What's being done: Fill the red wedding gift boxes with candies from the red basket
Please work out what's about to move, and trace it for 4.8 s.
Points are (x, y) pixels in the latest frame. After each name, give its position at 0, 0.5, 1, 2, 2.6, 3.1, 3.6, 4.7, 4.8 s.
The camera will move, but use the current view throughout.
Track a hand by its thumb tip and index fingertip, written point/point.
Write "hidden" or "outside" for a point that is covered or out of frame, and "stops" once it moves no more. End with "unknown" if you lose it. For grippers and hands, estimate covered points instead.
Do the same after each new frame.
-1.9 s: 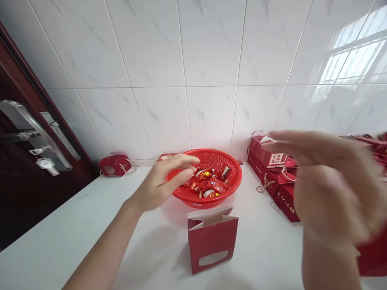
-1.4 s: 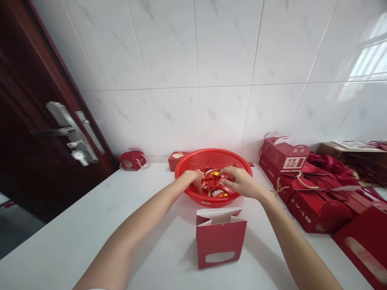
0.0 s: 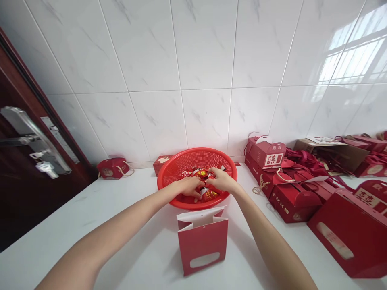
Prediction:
handful of red-wrapped candies: (206, 184) (207, 173) (211, 170) (215, 166) (213, 168) (224, 164) (228, 162) (212, 165) (211, 166)
left hand: (200, 198)/(199, 195) (202, 174)/(202, 175) (198, 179)/(205, 175) (206, 170)/(197, 169) (209, 171)/(202, 171) (204, 173)/(206, 174) (208, 178)/(206, 174) (203, 172)/(204, 166) (203, 172)/(203, 165)
right hand: (208, 182)/(206, 176) (210, 177)/(210, 167) (213, 166)/(213, 164) (213, 161)/(218, 161) (206, 167)/(210, 166) (221, 157)/(225, 158) (222, 156)/(225, 158) (203, 166)/(207, 163) (203, 166)/(206, 162)

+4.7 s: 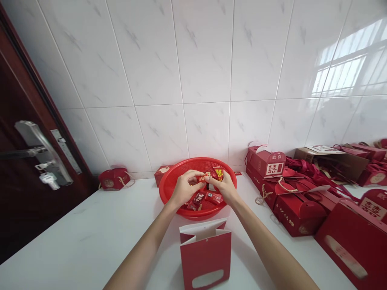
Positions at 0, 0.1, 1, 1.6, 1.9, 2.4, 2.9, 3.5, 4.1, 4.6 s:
red paper gift bag with oval window: (206, 258) (206, 258) (207, 256) (207, 255) (207, 253) (208, 256) (208, 260) (206, 240) (207, 235) (236, 219)
handful of red-wrapped candies: (213, 176) (213, 176) (213, 204) (216, 197) (210, 199) (208, 233) (206, 282) (207, 262) (207, 251) (237, 239)
left hand: (205, 182)/(205, 176) (205, 183)/(205, 176) (203, 238)/(209, 213) (202, 239)/(206, 213) (203, 237)/(207, 214) (201, 262)/(210, 217) (200, 248)/(209, 218) (196, 214)/(199, 187) (198, 219)/(202, 212) (193, 212)/(197, 192)
right hand: (205, 176)/(208, 173) (205, 176)/(208, 172) (207, 216)/(205, 205) (203, 211)/(209, 199) (209, 194)/(212, 198) (203, 234)/(212, 237) (196, 246)/(207, 256) (213, 209)/(208, 188) (212, 210)/(223, 216) (245, 195)/(249, 203)

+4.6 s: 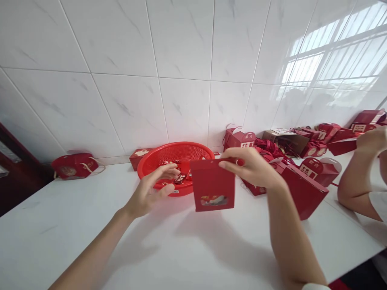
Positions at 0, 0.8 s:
red paper gift bag with oval window: (213, 185) (285, 197)
handful of red-wrapped candies: (213, 200) (274, 204)
left hand: (175, 185)/(178, 169) (171, 181)/(171, 188)
right hand: (221, 165)/(224, 171) (293, 187)/(315, 177)

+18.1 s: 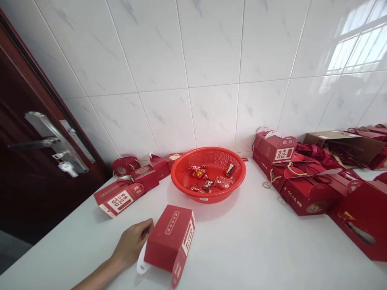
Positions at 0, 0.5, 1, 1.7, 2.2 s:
red gift box with rounded flaps and double-happiness label: (171, 240) (171, 240) (174, 246) (196, 240) (193, 252)
left hand: (156, 231)/(148, 240) (147, 234)/(160, 211) (158, 226)/(166, 204) (186, 212)/(190, 210) (189, 215)/(188, 216)

